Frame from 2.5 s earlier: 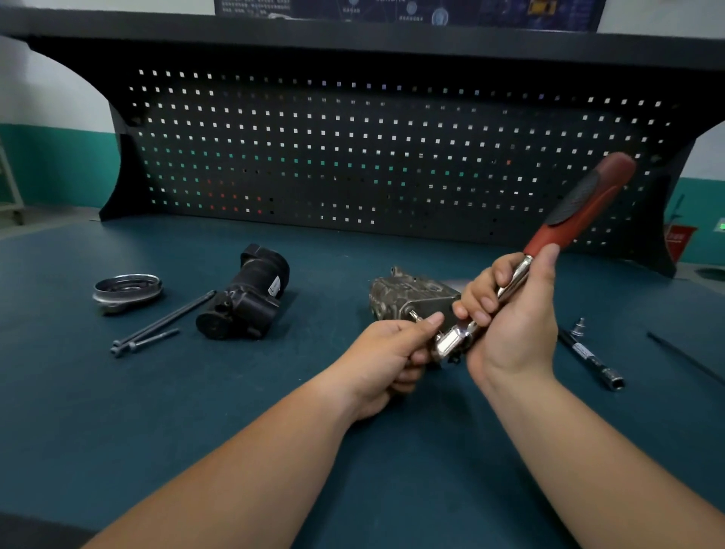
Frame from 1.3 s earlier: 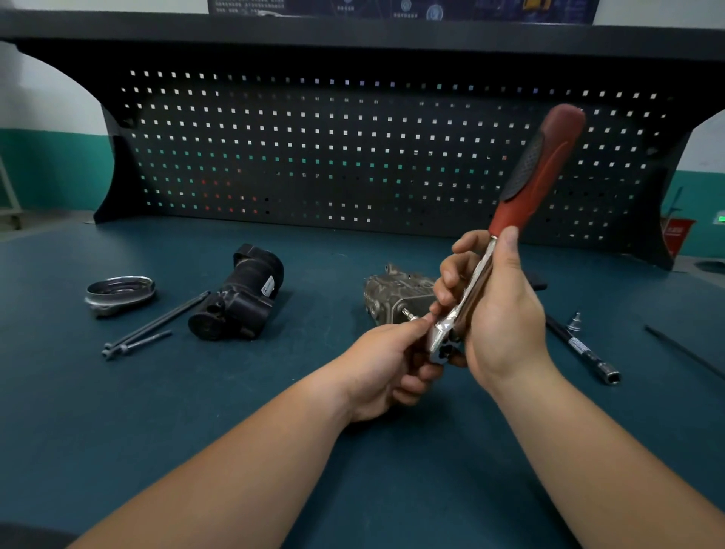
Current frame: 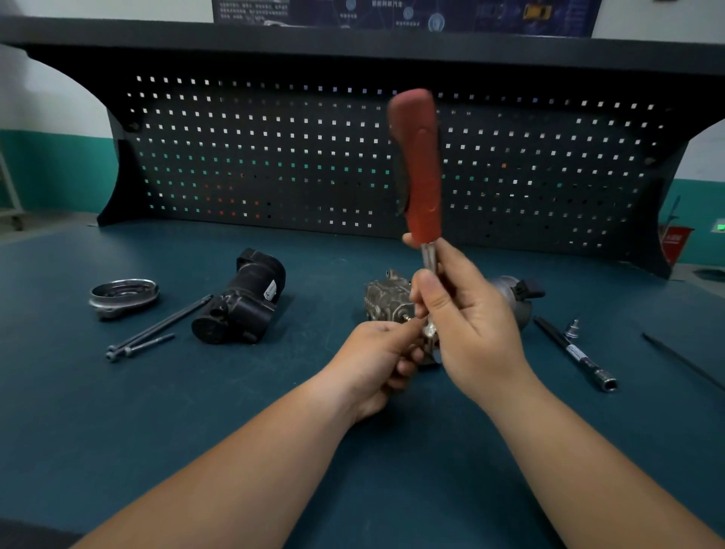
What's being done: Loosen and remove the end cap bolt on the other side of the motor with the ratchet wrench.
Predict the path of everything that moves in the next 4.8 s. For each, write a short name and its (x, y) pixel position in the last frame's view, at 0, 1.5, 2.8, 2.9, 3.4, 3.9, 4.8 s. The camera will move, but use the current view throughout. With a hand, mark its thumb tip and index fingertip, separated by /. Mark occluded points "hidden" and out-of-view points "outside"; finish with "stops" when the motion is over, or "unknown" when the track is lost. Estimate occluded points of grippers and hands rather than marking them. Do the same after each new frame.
ratchet wrench with red handle: (425, 226) (365, 262) (443, 228) (485, 231) (515, 250) (460, 225) (505, 237)
left hand: (428, 316)/(414, 347) (419, 334)/(417, 345) (425, 326)/(406, 349) (430, 319)/(411, 347) (439, 313)/(417, 353) (434, 315)/(413, 359) (442, 311)/(419, 351)
right hand: (415, 272)/(404, 228) (382, 300)/(361, 261) (431, 272)/(415, 240) (463, 258)/(448, 239) (492, 263)/(477, 243) (438, 257)/(427, 225) (481, 251)/(468, 230)

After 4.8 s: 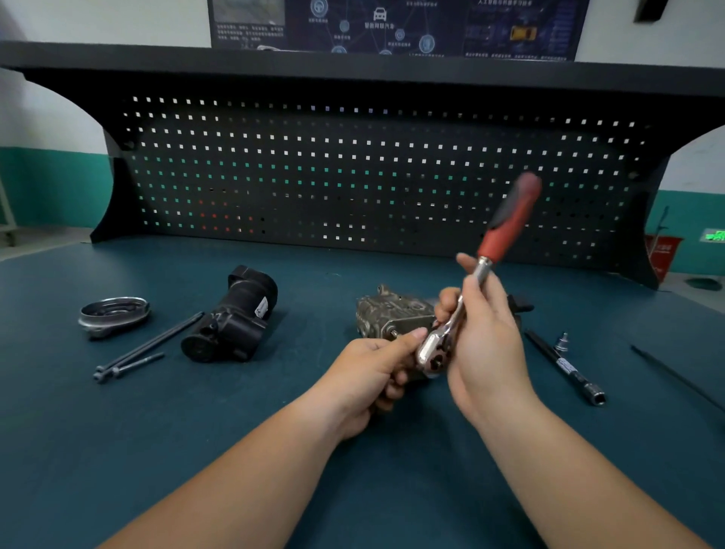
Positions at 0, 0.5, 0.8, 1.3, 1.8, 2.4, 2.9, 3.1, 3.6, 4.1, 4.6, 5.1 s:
ratchet wrench with red handle: (488, 255) (397, 259) (507, 296) (467, 252) (502, 264) (473, 251) (380, 268) (506, 278) (370, 279) (494, 264) (488, 264) (334, 308)
left hand: (430, 327)/(407, 368) (412, 344)/(400, 373) (426, 336)/(402, 366) (427, 332)/(402, 372) (428, 333)/(417, 368) (418, 329)/(396, 366) (403, 348)/(392, 362) (413, 333)/(395, 351) (404, 353)/(396, 363) (418, 327)/(397, 365) (420, 336)/(400, 369) (398, 336)/(404, 355)
right hand: (466, 267)/(453, 248) (398, 299)/(379, 257) (482, 295)/(473, 274) (443, 279)/(437, 245) (475, 279)/(472, 255) (435, 285)/(433, 265) (380, 304)/(369, 261) (469, 288)/(467, 280) (372, 312)/(365, 263) (464, 279)/(460, 256) (453, 285)/(449, 268) (348, 329)/(324, 292)

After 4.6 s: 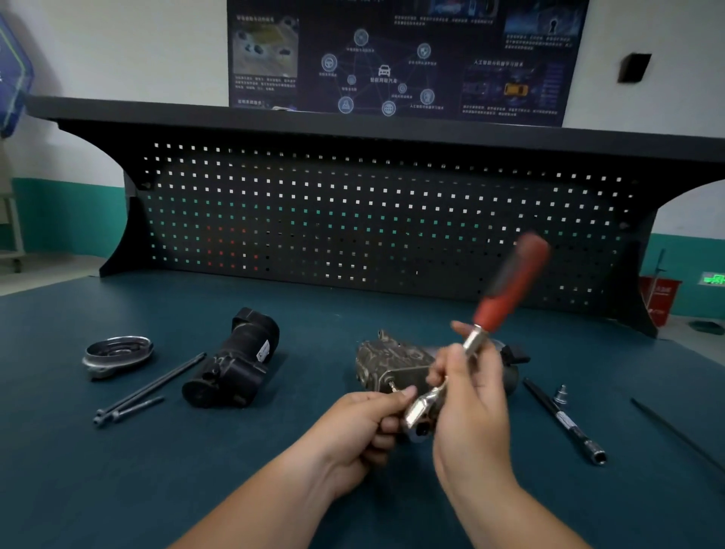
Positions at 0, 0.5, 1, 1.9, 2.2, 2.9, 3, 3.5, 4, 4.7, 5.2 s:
ratchet wrench with red handle: (484, 321) (336, 360) (481, 313) (339, 371) (433, 316) (428, 313) (426, 313) (498, 342) (459, 318) stops
left hand: (419, 389)/(399, 424) (397, 388)/(403, 408) (418, 382)/(393, 417) (398, 393)/(399, 405) (413, 392)/(391, 424) (404, 379)/(386, 423) (405, 379)/(387, 423) (411, 379)/(396, 422) (408, 391)/(387, 425) (411, 382)/(396, 426) (412, 379)/(387, 412)
right hand: (450, 340)/(447, 324) (350, 384)/(328, 347) (447, 331)/(447, 314) (361, 385)/(339, 352) (403, 347)/(399, 329) (398, 348)/(393, 319) (397, 348)/(392, 318) (462, 341)/(461, 334) (420, 340)/(421, 330) (418, 340)/(414, 323) (423, 339)/(418, 324)

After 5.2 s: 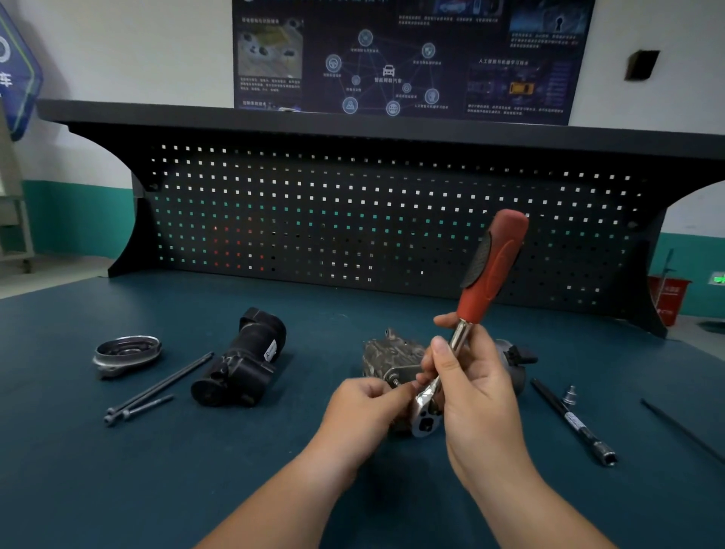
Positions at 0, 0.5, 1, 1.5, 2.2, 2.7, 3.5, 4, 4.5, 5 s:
ratchet wrench with red handle: (469, 314) (477, 316) (514, 318) (407, 341) (454, 317) (469, 311) (465, 310) (442, 316) (524, 355) (494, 312)
grey motor with cast metal housing: (411, 361) (409, 364) (429, 378) (470, 372) (418, 379) stops
left hand: (420, 379)/(395, 412) (410, 405)/(384, 347) (418, 412)/(392, 364) (427, 419)/(400, 376) (440, 395)/(432, 462) (445, 391)/(430, 442) (446, 390)/(421, 448) (435, 399)/(421, 433) (448, 396)/(433, 432) (450, 394)/(422, 445)
right hand: (431, 339)/(427, 324) (439, 337)/(436, 322) (477, 333)/(471, 316) (402, 368)/(379, 344) (430, 350)/(418, 327) (435, 337)/(430, 324) (451, 319)/(425, 328) (429, 336)/(402, 324) (523, 343)/(506, 365) (496, 306)/(466, 355)

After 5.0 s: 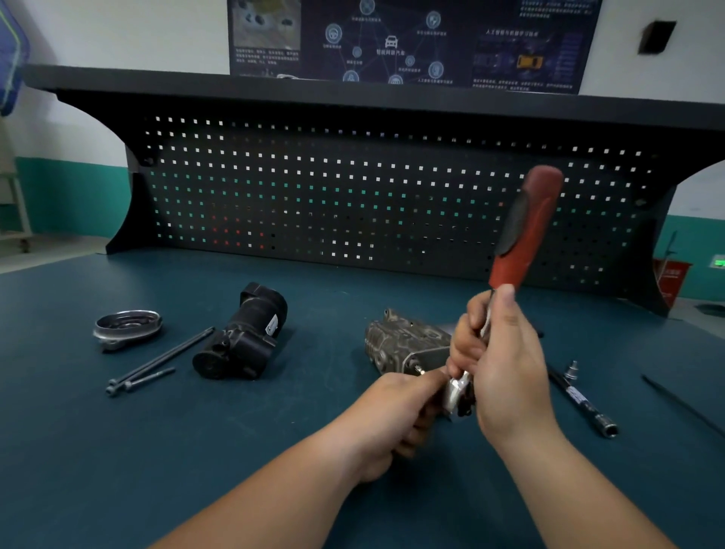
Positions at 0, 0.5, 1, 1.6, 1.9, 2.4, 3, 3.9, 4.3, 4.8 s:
ratchet wrench with red handle: (502, 282) (537, 306) (474, 295) (490, 291) (477, 296) (486, 288) (512, 287) (456, 292) (529, 320) (511, 288)
left hand: (454, 366)/(426, 414) (453, 369)/(433, 400) (445, 376)/(429, 422) (457, 375)/(428, 418) (452, 376)/(440, 416) (445, 363)/(425, 420) (451, 363)/(434, 418) (434, 384)/(424, 412) (454, 361)/(432, 407) (447, 364)/(437, 411)
right hand: (505, 274)/(473, 325) (538, 303)/(503, 334) (468, 311)/(446, 339) (475, 285)/(463, 328) (452, 290)/(451, 332) (471, 287)/(459, 328) (490, 283)/(478, 319) (436, 308)/(432, 337) (516, 305)/(502, 325) (489, 285)/(472, 320)

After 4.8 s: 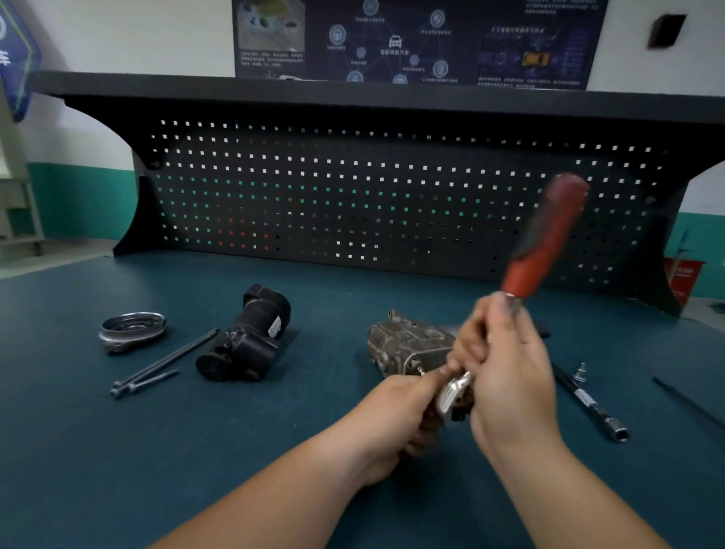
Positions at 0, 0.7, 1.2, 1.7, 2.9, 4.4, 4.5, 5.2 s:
ratchet wrench with red handle: (515, 289) (500, 290) (415, 321) (537, 299) (466, 299) (439, 309) (482, 297) (424, 323)
left hand: (451, 366)/(440, 415) (450, 369)/(436, 423) (441, 390)/(437, 403) (454, 364)/(422, 410) (443, 380)/(446, 426) (449, 384)/(435, 410) (451, 374)/(433, 420) (453, 373)/(456, 406)
right hand: (492, 286)/(476, 321) (477, 284)/(464, 323) (401, 337)/(409, 368) (514, 292)/(495, 321) (442, 303)/(443, 339) (424, 321)/(423, 354) (454, 293)/(451, 332) (405, 332)/(404, 360)

